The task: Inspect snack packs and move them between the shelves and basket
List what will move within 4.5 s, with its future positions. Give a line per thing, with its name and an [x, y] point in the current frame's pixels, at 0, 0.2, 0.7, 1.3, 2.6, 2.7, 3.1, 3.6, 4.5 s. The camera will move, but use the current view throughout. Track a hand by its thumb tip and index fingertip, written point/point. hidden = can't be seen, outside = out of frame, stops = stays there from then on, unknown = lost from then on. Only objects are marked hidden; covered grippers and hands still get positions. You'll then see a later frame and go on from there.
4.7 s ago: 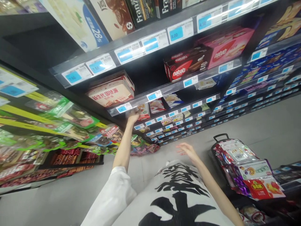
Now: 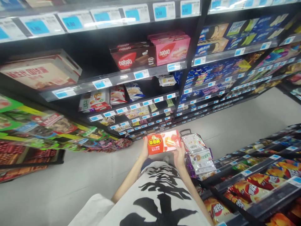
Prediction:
red strawberry pastry pack: [164, 142] [163, 142] [162, 144] [164, 144] [171, 150] [170, 150] [161, 138] [163, 141] [163, 141]
left hand: [147, 135]/[154, 133] [146, 133]/[155, 135] [145, 136]/[155, 139] [148, 137]/[156, 139] [171, 156]/[171, 146] [169, 153]/[169, 146] [161, 143]/[159, 136] [162, 147]/[161, 138] [163, 148]/[161, 138]

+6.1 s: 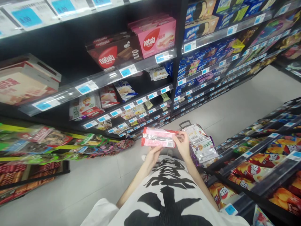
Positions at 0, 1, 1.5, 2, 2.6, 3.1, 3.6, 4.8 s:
red strawberry pastry pack: [159, 137] [159, 139] [161, 136] [155, 127] [153, 116] [150, 81] [140, 83] [141, 78]
left hand: [162, 145]/[156, 135] [162, 146]/[156, 137] [161, 144]/[159, 136] [153, 133]/[156, 122] [146, 121]/[150, 107] [146, 89]/[145, 76] [138, 88]/[138, 79] [147, 82]/[142, 74]
right hand: [173, 136]/[179, 134] [173, 139]/[173, 136] [176, 137]/[163, 135] [168, 121]/[161, 128] [162, 122]/[159, 125] [179, 131]/[177, 132] [178, 134]/[175, 134] [180, 134]/[178, 135]

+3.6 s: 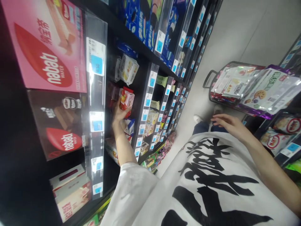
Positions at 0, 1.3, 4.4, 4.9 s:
red strawberry pastry pack: [126, 100] [121, 96] [121, 100] [121, 100]
left hand: [130, 107]/[120, 99] [128, 92]/[117, 89] [211, 134]/[212, 129] unknown

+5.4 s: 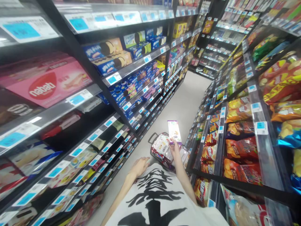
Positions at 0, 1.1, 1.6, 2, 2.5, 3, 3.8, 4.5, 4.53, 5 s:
white cookie pack with purple ends: [174, 133] [150, 143] [152, 144] [151, 143] [150, 145] [145, 142] [150, 149] [158, 140] stops
left hand: [149, 163]/[151, 160] [143, 150]/[141, 145] [144, 153]/[142, 145] [141, 150]/[141, 144] [148, 154]/[152, 142] [147, 146]/[142, 141] [143, 154]/[145, 143] [138, 145]/[139, 141] [138, 145]/[139, 141] [141, 146]/[139, 139]
right hand: [173, 140]/[172, 138] [165, 140]/[162, 141] [166, 140]/[163, 142] [165, 140]/[163, 142] [161, 143]/[160, 142] [162, 142]/[161, 139] [153, 155]/[154, 144] [164, 143]/[160, 137] stops

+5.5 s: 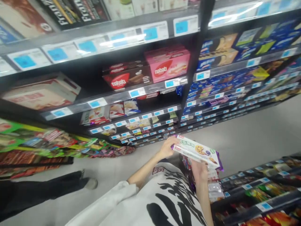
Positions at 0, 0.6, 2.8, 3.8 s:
white cookie pack with purple ends: [198, 152] [160, 137] hidden hidden
left hand: [179, 149]/[178, 147] [144, 138]/[146, 136] [75, 113]/[77, 115] [84, 127]/[90, 125]

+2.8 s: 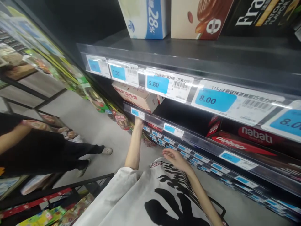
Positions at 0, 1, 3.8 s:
left hand: [144, 109]/[143, 111] [140, 123]/[145, 122] unknown
right hand: [164, 155]/[162, 152] [153, 151]/[152, 149] unknown

